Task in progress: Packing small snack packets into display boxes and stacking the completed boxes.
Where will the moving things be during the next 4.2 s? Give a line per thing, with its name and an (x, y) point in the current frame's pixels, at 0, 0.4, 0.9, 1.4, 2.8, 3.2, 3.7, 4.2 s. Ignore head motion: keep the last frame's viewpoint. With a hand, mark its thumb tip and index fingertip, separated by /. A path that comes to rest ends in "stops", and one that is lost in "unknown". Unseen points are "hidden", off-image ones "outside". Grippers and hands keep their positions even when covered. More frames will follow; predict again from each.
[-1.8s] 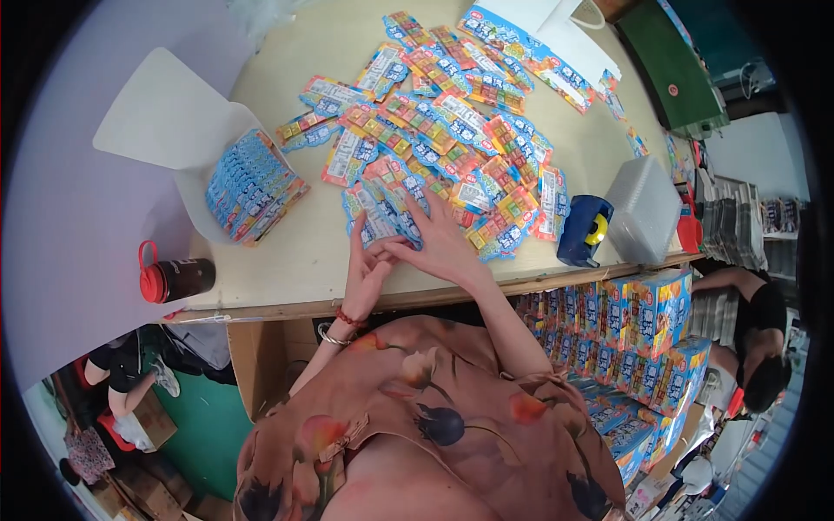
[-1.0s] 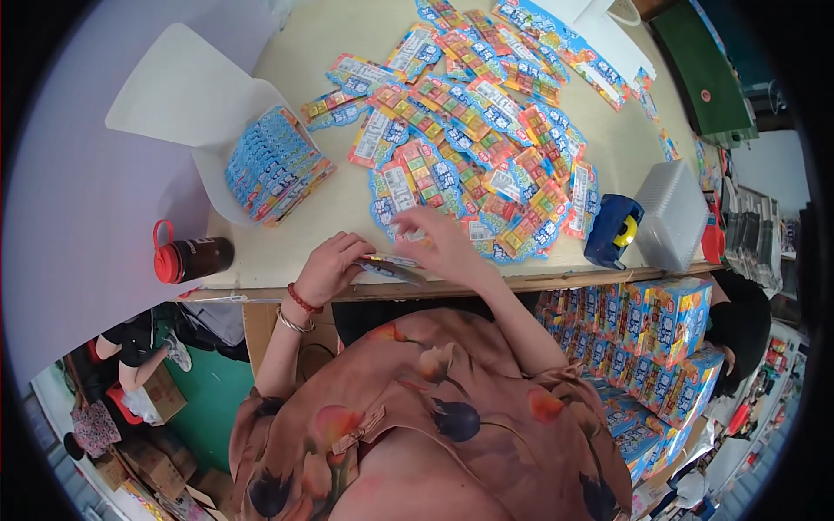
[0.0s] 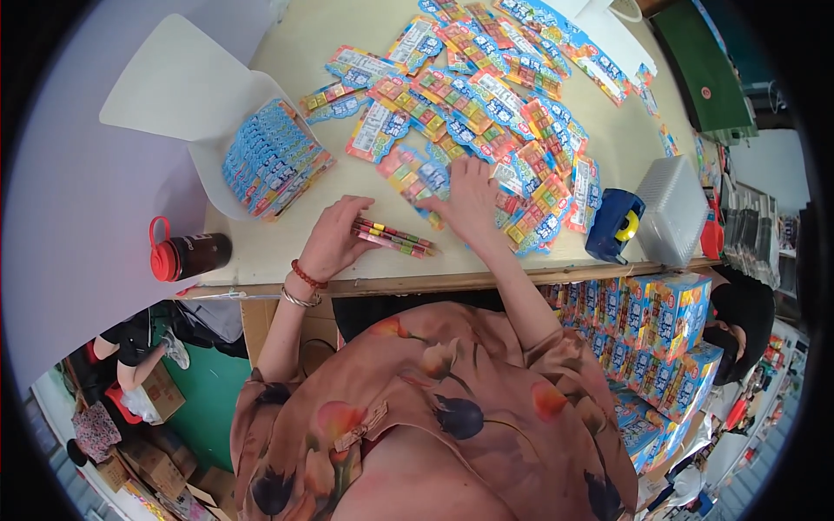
stack of colorful snack packets: (392, 237) (395, 237) (423, 249) (403, 231) (412, 222) (392, 229) (399, 238) (396, 229)
left hand: (375, 245)/(373, 201) (383, 244)/(369, 189) (405, 261)/(403, 227) (392, 265)/(376, 222) (394, 265)/(370, 211) (381, 260)/(362, 195) (384, 266)/(377, 222) (381, 263)/(371, 215)
right hand: (428, 196)/(453, 167) (428, 231)/(427, 226) (544, 218)/(538, 193) (433, 204)/(432, 192) (428, 231)/(428, 209) (478, 211)/(478, 176) (466, 171)/(465, 161) (489, 220)/(490, 197)

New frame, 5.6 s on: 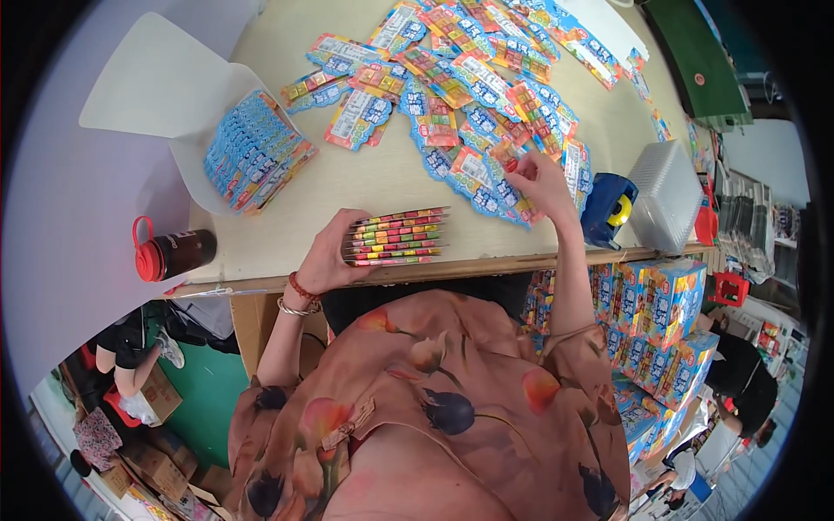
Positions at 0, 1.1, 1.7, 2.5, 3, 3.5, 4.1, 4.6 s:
stack of colorful snack packets: (395, 237) (393, 227) (395, 237) (397, 234) (397, 220) (400, 210) stops
left hand: (378, 264)/(370, 219) (373, 258)/(360, 186) (373, 265)/(371, 198) (367, 267)/(366, 192) (387, 254)/(330, 172) (392, 249)/(340, 168) (385, 248)/(351, 177) (383, 255)/(347, 179)
right hand: (503, 191)/(517, 160) (457, 209)/(449, 189) (497, 200)/(496, 187) (423, 115)/(410, 107) (427, 180)/(409, 175) (470, 207)/(446, 153) (458, 189)/(436, 153) (438, 195)/(428, 164)

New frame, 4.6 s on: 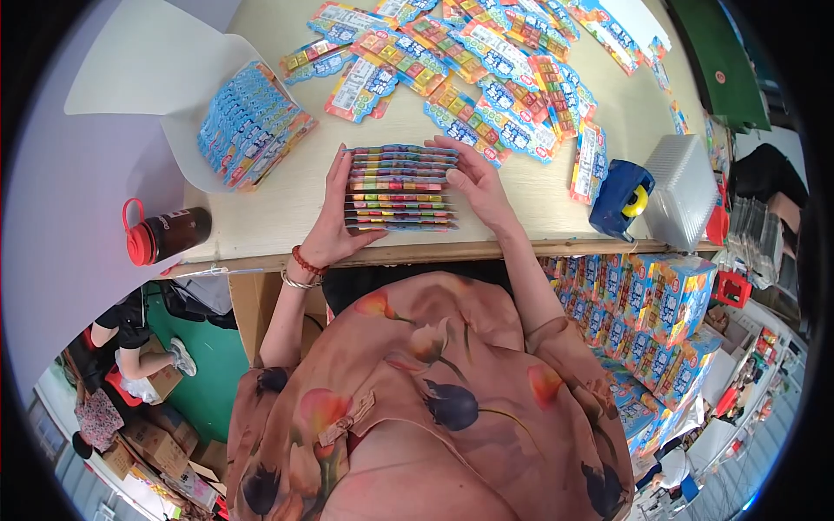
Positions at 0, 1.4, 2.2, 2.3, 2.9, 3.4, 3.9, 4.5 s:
white display box with open lid: (235, 117) (235, 117) (235, 117) (233, 115) (240, 139) (245, 130) (236, 133) (236, 133)
stack of colorful snack packets: (401, 188) (402, 191) (391, 209) (391, 209) (375, 205) (242, 228) (223, 112) (242, 102)
left hand: (386, 233)/(350, 153) (387, 229)/(368, 156) (390, 240)/(357, 185) (389, 240)/(357, 184) (377, 241)/(338, 186) (267, 288)/(198, 233) (224, 150)/(182, 124) (249, 146)/(203, 101)
right hand: (446, 172)/(437, 139) (441, 225)/(428, 153) (232, 98)/(240, 85) (229, 97)/(237, 83) (260, 149)/(271, 133) (283, 163)/(274, 136) (260, 184)/(269, 148) (259, 186)/(270, 147)

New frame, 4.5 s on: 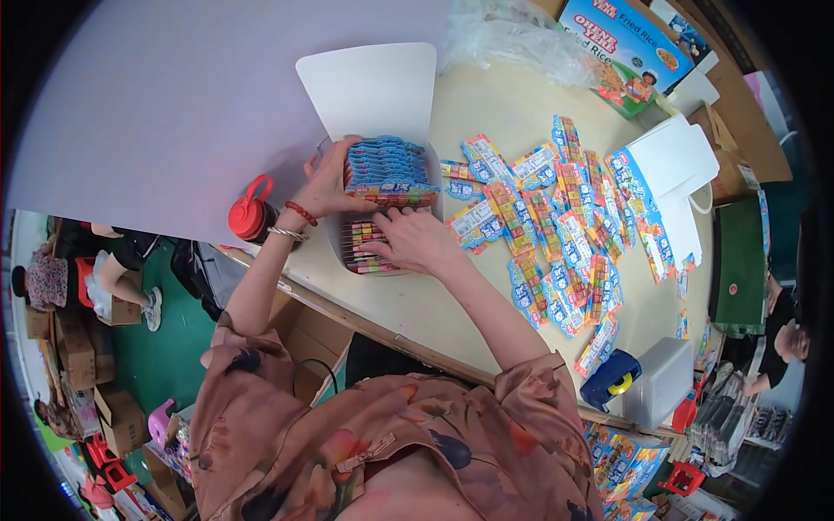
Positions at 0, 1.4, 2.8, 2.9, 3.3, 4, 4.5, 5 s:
left hand: (374, 210)/(359, 145) (368, 203)/(365, 132) (362, 192)/(383, 162) (366, 193)/(384, 161) (374, 177)/(369, 156) (367, 172)/(360, 149) (364, 171)/(361, 150) (349, 212)/(354, 208)
right hand: (367, 247)/(387, 222) (400, 221)/(396, 217) (403, 205)/(398, 199) (404, 206)/(402, 201) (401, 212)/(405, 206) (417, 149)/(411, 142) (402, 171)/(401, 164) (406, 188)/(405, 182)

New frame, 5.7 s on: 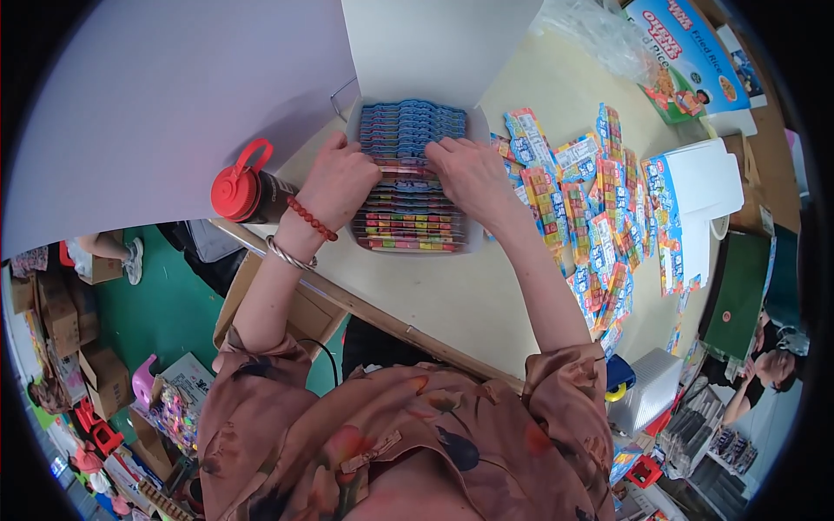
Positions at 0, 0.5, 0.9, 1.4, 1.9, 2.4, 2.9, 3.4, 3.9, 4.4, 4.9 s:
single blue and orange snack packet: hidden (408, 167) (403, 172) (399, 178) (425, 161) (438, 151) (494, 187) (434, 183) (445, 175) (450, 167) (450, 168)
left hand: (362, 179)/(363, 184) (368, 187)/(375, 180) (356, 188)/(364, 180) (355, 193)/(368, 180) (380, 243)/(387, 230) (367, 215)/(370, 223) (395, 259)/(391, 229) (387, 265)/(398, 235) (388, 269)/(403, 239) (392, 267)/(391, 232) (390, 267)/(389, 231)
right hand: (441, 164)/(438, 161) (448, 163)/(447, 165) (438, 171)/(438, 168) (419, 213)/(422, 180) (466, 181)/(465, 171) (476, 175)/(480, 166) (520, 215)/(527, 219) (478, 208)/(477, 194) (487, 198)/(487, 183) (494, 194)/(491, 178) (494, 195)/(492, 180)

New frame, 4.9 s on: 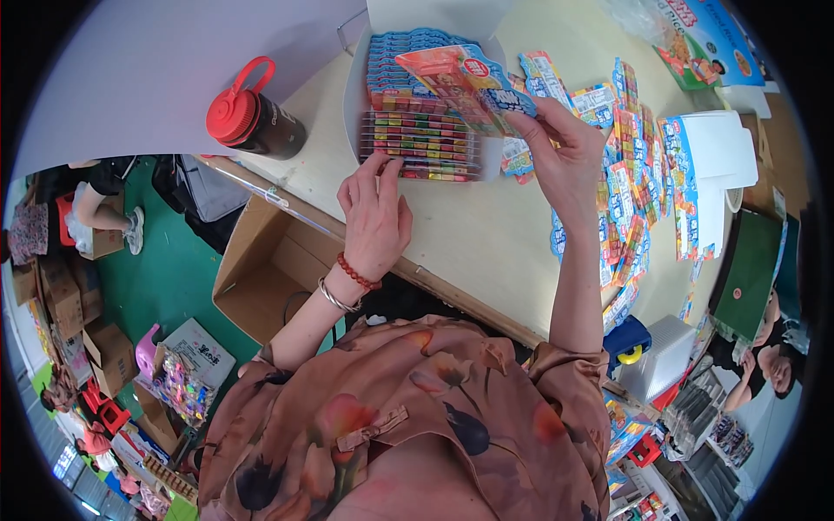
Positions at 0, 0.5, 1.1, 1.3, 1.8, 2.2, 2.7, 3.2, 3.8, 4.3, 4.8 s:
white display box with open lid: (422, 103) (422, 103) (422, 103) (422, 103) (422, 103) (422, 103) (422, 103) (422, 103) (427, 101) (471, 129) (473, 141)
single blue and orange snack packet: (467, 87) (466, 93) (425, 136) (429, 139) (409, 148) (405, 149) hidden hidden hidden hidden hidden
left hand: (399, 202)/(399, 160) (390, 206)/(400, 167) (385, 211)/(398, 170) (386, 213)/(400, 170) (397, 209)/(402, 164) (399, 206)/(405, 166) (395, 195)/(400, 153) (406, 176)/(385, 144) (369, 131)/(359, 102) (405, 133)/(403, 95) (394, 153)/(393, 108)
right hand: (514, 116)/(512, 101) (512, 123)/(511, 107) (484, 141)/(475, 132) (473, 131)/(469, 127) (454, 145)/(457, 151) (442, 142)/(440, 145) (452, 159)/(444, 150) (446, 160)/(447, 161) (487, 127)/(507, 96) (485, 152)/(494, 125) (448, 79)/(439, 74)

